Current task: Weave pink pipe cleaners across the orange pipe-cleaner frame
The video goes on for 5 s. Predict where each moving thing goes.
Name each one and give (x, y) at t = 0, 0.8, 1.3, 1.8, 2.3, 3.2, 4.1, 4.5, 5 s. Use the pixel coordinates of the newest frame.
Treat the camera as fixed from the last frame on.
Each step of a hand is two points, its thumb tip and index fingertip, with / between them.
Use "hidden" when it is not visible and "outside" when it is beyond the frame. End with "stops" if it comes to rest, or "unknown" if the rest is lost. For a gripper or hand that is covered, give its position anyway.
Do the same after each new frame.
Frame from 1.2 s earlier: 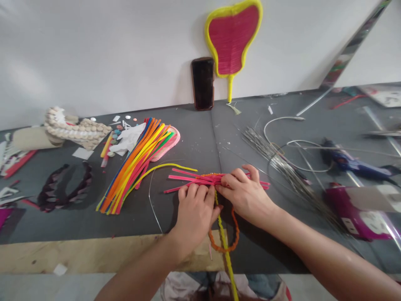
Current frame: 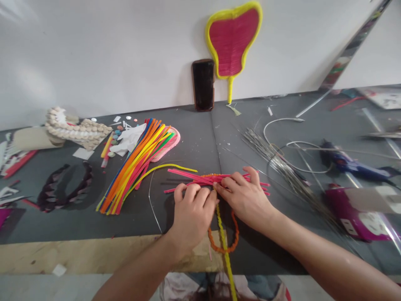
left hand: (215, 200)/(216, 191) (223, 206)/(215, 185) (223, 205)/(216, 184) (226, 207)/(216, 183) (225, 209)/(218, 184) (226, 207)/(219, 184) (227, 201)/(218, 181) stops
right hand: (223, 190)/(217, 186) (225, 190)/(218, 186) (226, 186)/(218, 181) (224, 179)/(225, 183) (230, 175)/(232, 181) (230, 175)/(221, 177) (230, 178)/(223, 180) (240, 172)/(231, 175) (246, 173)/(235, 177)

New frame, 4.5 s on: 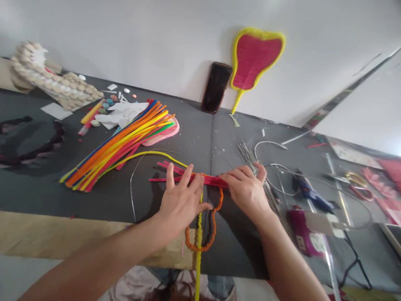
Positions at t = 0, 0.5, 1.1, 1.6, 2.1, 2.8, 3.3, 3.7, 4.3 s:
right hand: (229, 178)/(219, 179) (234, 180)/(222, 182) (221, 175)/(218, 178) (213, 176)/(219, 183) (215, 178)/(219, 182) (228, 177)/(227, 181) (217, 178)/(220, 185) (218, 177)/(221, 182) (227, 178)/(227, 184)

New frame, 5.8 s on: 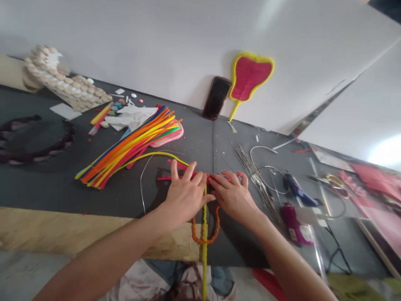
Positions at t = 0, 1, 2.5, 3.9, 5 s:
left hand: (212, 193)/(208, 176) (205, 195)/(208, 183) (208, 203)/(208, 185) (213, 209)/(205, 181) (203, 177)/(202, 180)
right hand: (214, 190)/(209, 180) (214, 190)/(211, 188) (211, 200)/(205, 196) (213, 194)/(211, 182) (212, 193)/(210, 182)

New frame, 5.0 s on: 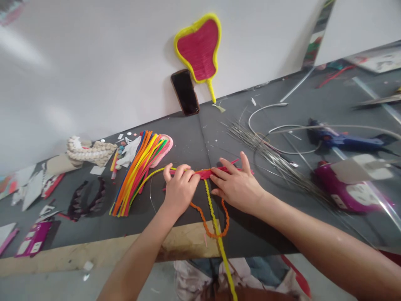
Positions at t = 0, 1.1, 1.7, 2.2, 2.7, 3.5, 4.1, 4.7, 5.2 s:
left hand: (197, 178)/(199, 180) (195, 178)/(194, 181) (196, 179)/(203, 177) (196, 177)/(195, 180) (202, 178)/(199, 178) (199, 182)/(205, 177) (194, 186)/(203, 181) (183, 181)/(190, 179) (182, 179)/(186, 177)
right hand: (212, 189)/(208, 178) (213, 189)/(209, 178) (213, 188)/(208, 178) (213, 188)/(209, 179) (214, 188)/(209, 179) (223, 178)/(220, 177) (228, 168)/(222, 167) (236, 159)/(229, 158) (225, 172)/(225, 174)

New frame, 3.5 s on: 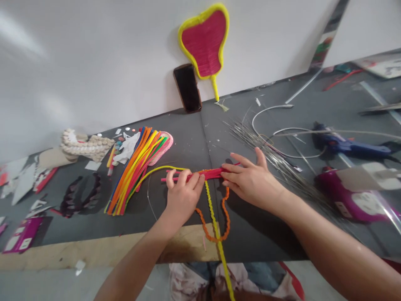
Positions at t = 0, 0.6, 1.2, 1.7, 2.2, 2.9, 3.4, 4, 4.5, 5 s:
orange pipe-cleaner frame with yellow stem: (212, 214) (212, 214) (212, 214) (212, 214) (216, 220) (190, 211) (193, 194) (198, 196) (199, 202) (198, 203)
bunch of pink pipe cleaners: (208, 175) (204, 174) (200, 175) (200, 178) (198, 182) (165, 170) (173, 156) (181, 165) (180, 170) (176, 173)
left hand: (199, 183)/(206, 178) (194, 187)/(203, 182) (183, 181)/(190, 179) (182, 179)/(186, 178) (191, 214)/(193, 204) (172, 195)/(175, 177) (175, 200)/(181, 171) (169, 177)/(182, 141) (162, 182)/(184, 149) (152, 183)/(178, 155)
right hand: (224, 180)/(220, 178) (230, 170)/(224, 168) (239, 161)/(232, 160) (228, 174)/(227, 176) (209, 195)/(214, 196) (215, 184)/(224, 190) (181, 186)/(186, 179) (187, 195)/(191, 191) (186, 198)/(190, 196) (185, 202)/(189, 198)

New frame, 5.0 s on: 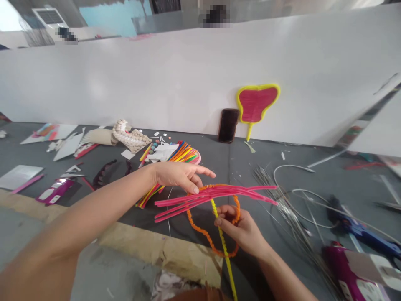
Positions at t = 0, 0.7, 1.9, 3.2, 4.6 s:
orange pipe-cleaner frame with yellow stem: (219, 224) (220, 222) (222, 221) (220, 222) (233, 207)
bunch of pink pipe cleaners: (212, 193) (214, 192) (216, 192) (214, 191) (235, 170)
left hand: (200, 196)/(216, 178) (194, 196)/(212, 180) (198, 194)/(206, 181) (206, 198)/(207, 194) (181, 161)/(183, 161)
right hand: (214, 219)/(213, 217) (216, 216)/(215, 215) (218, 217)/(217, 215) (216, 219)/(216, 217) (233, 195)/(234, 183)

